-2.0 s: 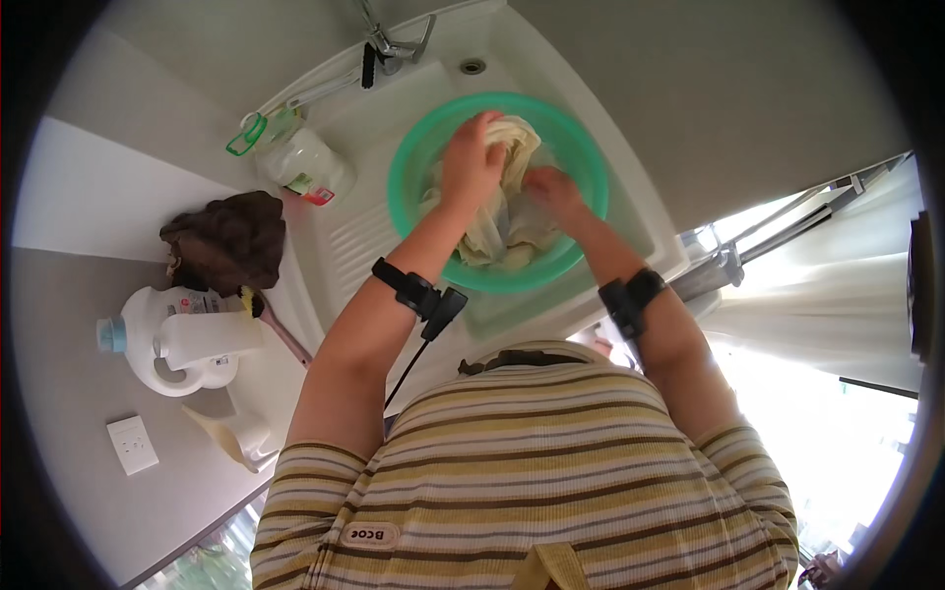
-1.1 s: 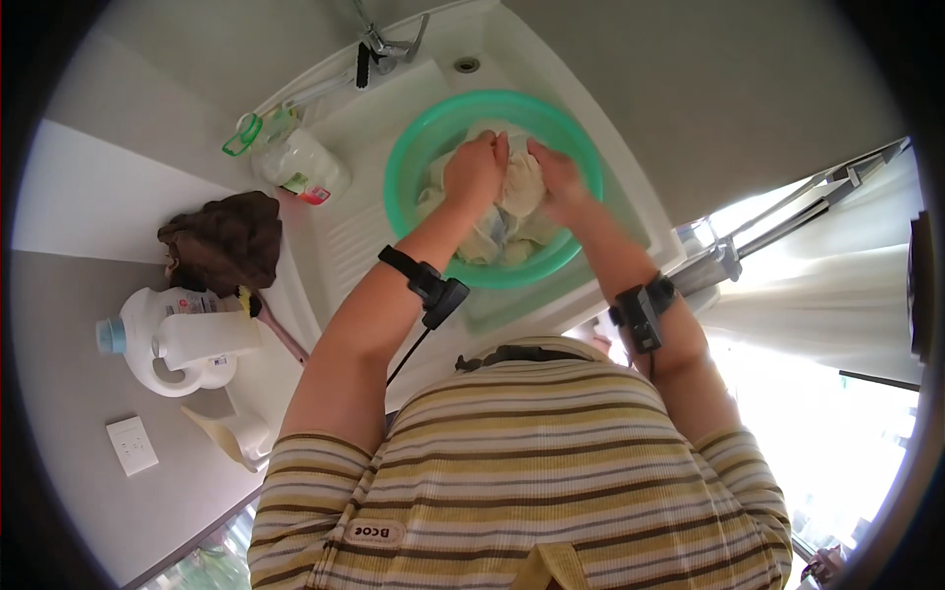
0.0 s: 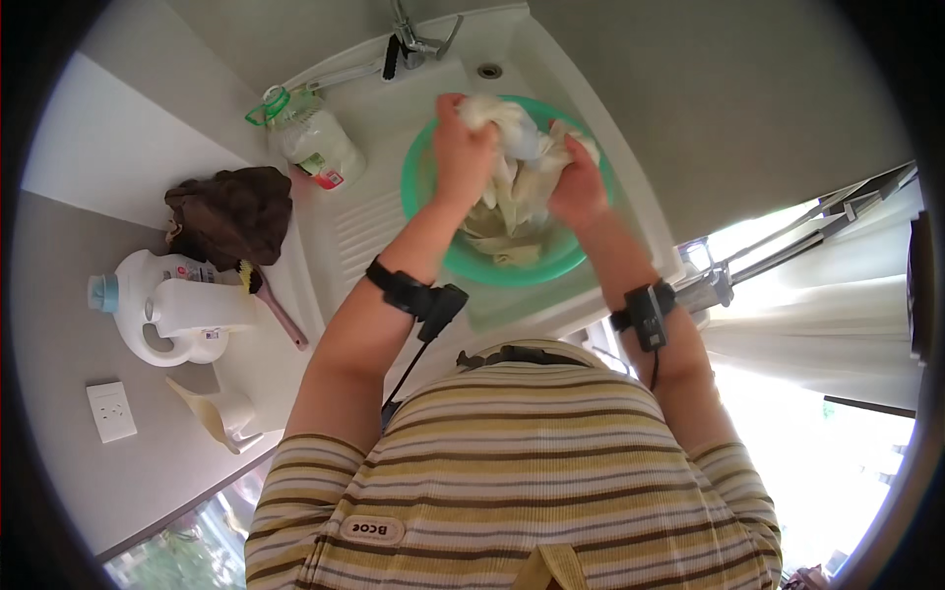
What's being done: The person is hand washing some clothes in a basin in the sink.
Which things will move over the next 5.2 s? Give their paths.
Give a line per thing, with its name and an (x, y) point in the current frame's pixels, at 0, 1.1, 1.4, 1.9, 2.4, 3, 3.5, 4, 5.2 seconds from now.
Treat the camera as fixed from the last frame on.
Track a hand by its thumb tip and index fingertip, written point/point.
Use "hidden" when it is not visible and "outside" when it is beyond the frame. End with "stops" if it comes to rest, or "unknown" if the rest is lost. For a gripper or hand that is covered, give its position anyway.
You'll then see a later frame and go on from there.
cream and light blue garment: (515, 171) (514, 196) (509, 189) (507, 183) (502, 197) (505, 174) (504, 161) (528, 186) (534, 196)
left hand: (494, 134)/(482, 112) (465, 179)/(449, 165) (488, 252)/(493, 198) (482, 245)/(492, 195) (456, 196)/(462, 171) (431, 76)/(447, 69) (421, 91)/(443, 91) (483, 169)/(484, 130) (512, 149)/(501, 129)
right hand: (574, 132)/(548, 124) (560, 198)/(586, 190) (512, 236)/(524, 188) (520, 230)/(525, 193) (529, 196)/(529, 178) (579, 154)/(571, 120) (515, 137)/(466, 150) (496, 143)/(470, 136) (524, 161)/(502, 147)

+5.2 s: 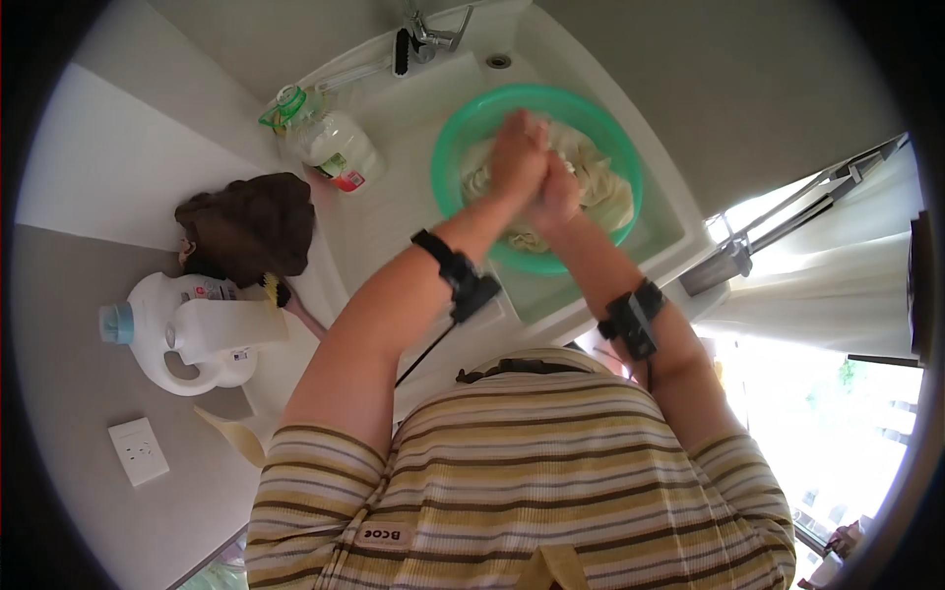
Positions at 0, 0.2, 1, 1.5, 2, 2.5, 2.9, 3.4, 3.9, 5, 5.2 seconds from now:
cream and light blue garment: (564, 180) (514, 184) (528, 194) (541, 161) (535, 174) (528, 180) (539, 172) (512, 152) (523, 126) (536, 141) (532, 127)
left hand: (536, 134)/(521, 115) (536, 132)/(520, 111) (500, 128)/(512, 141) (458, 109)/(457, 107) (518, 192)/(525, 149) (502, 226)/(515, 170) (507, 161)/(494, 144) (497, 74)/(501, 80) (467, 28)/(475, 36) (510, 42)/(512, 30) (495, 34)/(494, 27)
right hand: (552, 145)/(526, 133) (553, 131)/(524, 123) (539, 120)/(534, 133) (579, 93)/(571, 105) (553, 192)/(559, 129) (547, 231)/(543, 170) (597, 135)/(584, 127) (571, 158)/(575, 119) (578, 68)/(571, 67) (571, 56)/(568, 46) (591, 43)/(588, 21)

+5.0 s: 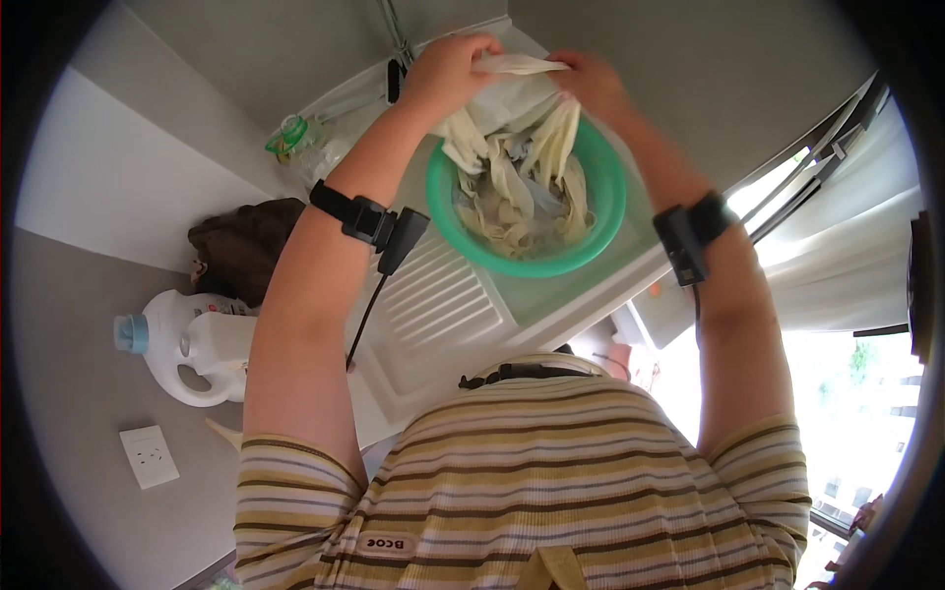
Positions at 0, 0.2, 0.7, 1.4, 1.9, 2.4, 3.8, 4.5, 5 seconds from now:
cream and light blue garment: (517, 155) (511, 142) (494, 137) (520, 171) (511, 179) (513, 173) (508, 187) (520, 196) (516, 198)
left hand: (486, 67)/(487, 56) (471, 61)/(470, 54) (353, 54)/(362, 54) (490, 122)/(499, 125) (568, 177)/(553, 193) (532, 107)/(530, 99) (577, 171)/(566, 178) (498, 201)/(514, 157) (498, 194)/(512, 167)
right hand: (542, 74)/(539, 65) (557, 60)/(554, 40) (583, 79)/(572, 84) (589, 108)/(544, 104) (543, 169)/(516, 167) (508, 168)/(509, 145) (564, 156)/(547, 158) (530, 201)/(536, 159) (531, 211)/(538, 177)

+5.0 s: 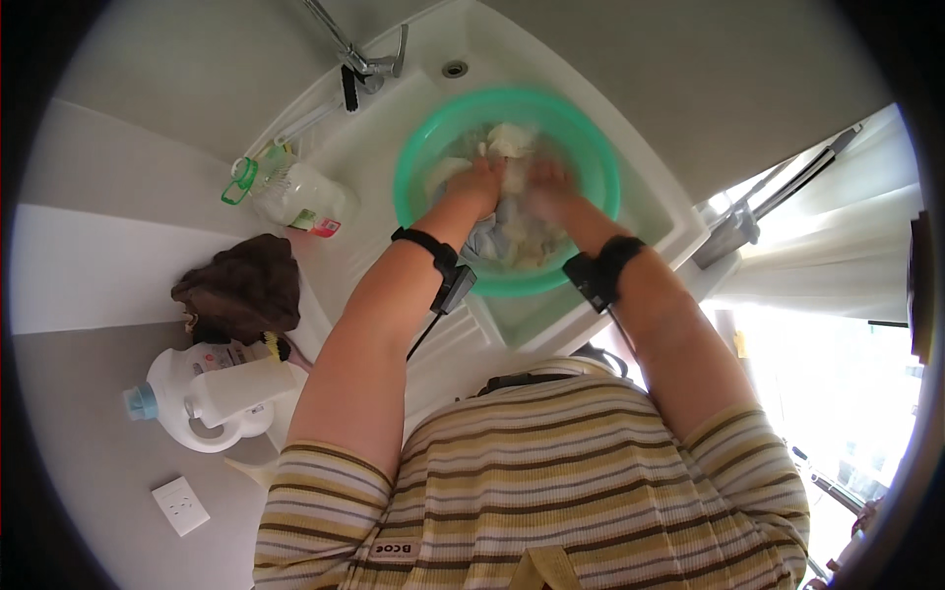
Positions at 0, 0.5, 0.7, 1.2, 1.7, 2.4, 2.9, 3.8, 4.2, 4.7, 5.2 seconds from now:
cream and light blue garment: (506, 192) (498, 187) (494, 189) (518, 201) (487, 178) (505, 160) (492, 190) (495, 166) (474, 177) (473, 200) (487, 195)
left hand: (485, 191)/(499, 158) (550, 230)/(562, 187) (566, 212)/(557, 199) (512, 148)/(503, 154) (422, 109)/(405, 90) (394, 124)/(399, 96) (401, 123)/(399, 113) (374, 128)/(387, 137) (350, 121)/(363, 111) (553, 186)/(537, 176) (552, 186)/(548, 184)
right hand: (525, 203)/(529, 164) (574, 136)/(518, 148) (556, 154)/(533, 160) (536, 145)/(527, 144) (471, 239)/(478, 203) (603, 39)/(574, 36) (447, 222)/(454, 205) (591, 61)/(608, 56) (532, 148)/(529, 126) (536, 144)/(513, 148) (547, 162)/(526, 150)

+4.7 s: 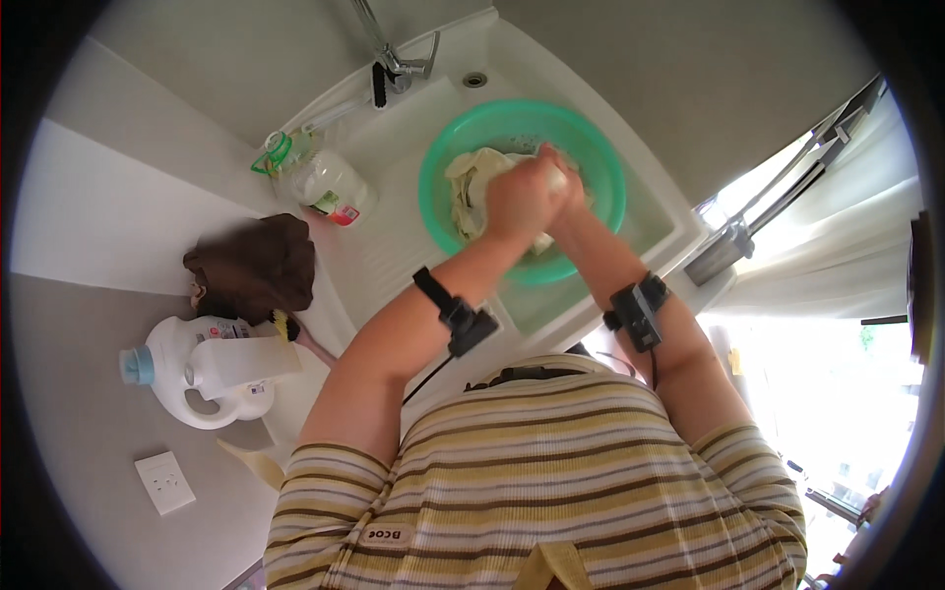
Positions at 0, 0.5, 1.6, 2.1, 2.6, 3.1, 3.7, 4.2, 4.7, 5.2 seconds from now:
cream and light blue garment: (495, 192) (507, 189) (522, 208) (520, 203) (517, 177) (511, 194) (520, 196) (522, 187) (518, 208) (523, 207)
left hand: (569, 180)/(555, 172) (568, 182)/(564, 180) (515, 216)/(521, 175) (507, 200)/(502, 167) (468, 122)/(449, 100) (566, 157)/(551, 156) (584, 162)/(574, 172) (486, 150)/(468, 135) (518, 213)/(501, 175) (522, 203)/(487, 153)
right hand: (553, 146)/(533, 148) (561, 164)/(543, 153) (532, 196)/(536, 161) (527, 194)/(533, 163) (544, 164)/(532, 147) (538, 142)/(517, 149) (540, 158)/(527, 172) (547, 144)/(543, 118) (531, 195)/(525, 163) (526, 169)/(530, 151)

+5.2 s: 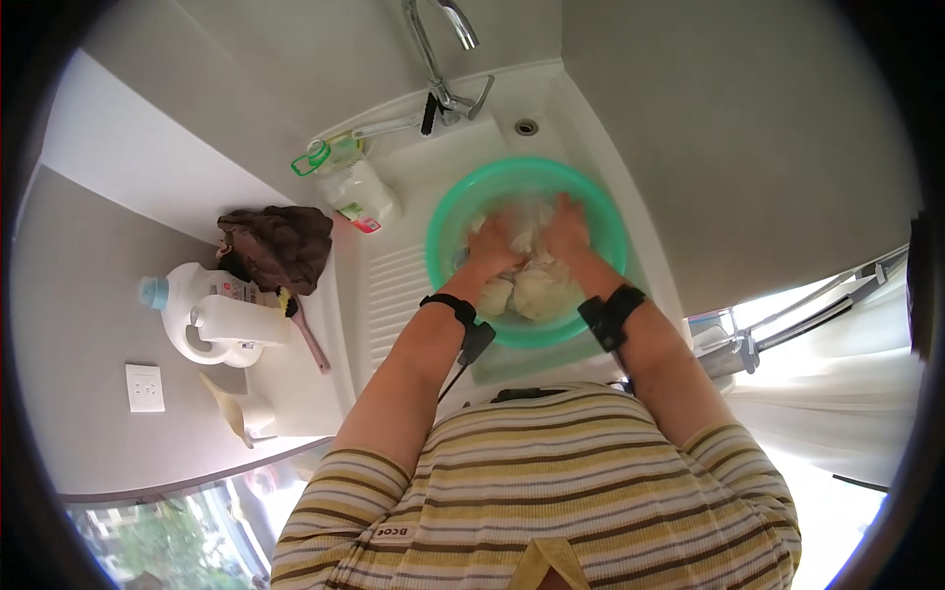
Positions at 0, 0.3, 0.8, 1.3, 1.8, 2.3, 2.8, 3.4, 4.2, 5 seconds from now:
cream and light blue garment: (529, 265) (537, 266) (514, 247) (514, 262) (524, 262) (531, 249) (523, 270) (542, 251) (510, 256) (531, 261)
left hand: (527, 263)/(510, 206) (522, 261)/(502, 216) (469, 188)/(463, 170) (556, 218)/(543, 216) (571, 219)/(560, 227) (478, 192)/(470, 182) (521, 259)/(523, 229) (525, 228)/(524, 212) (569, 223)/(555, 223) (536, 209)/(530, 213)
right hand: (543, 231)/(553, 214) (541, 213)/(544, 196) (542, 235)/(545, 216) (542, 208)/(529, 207) (550, 207)/(538, 208) (570, 214)/(572, 184) (548, 250)/(545, 218) (563, 204)/(553, 184) (557, 198)/(542, 198) (547, 210)/(542, 218)

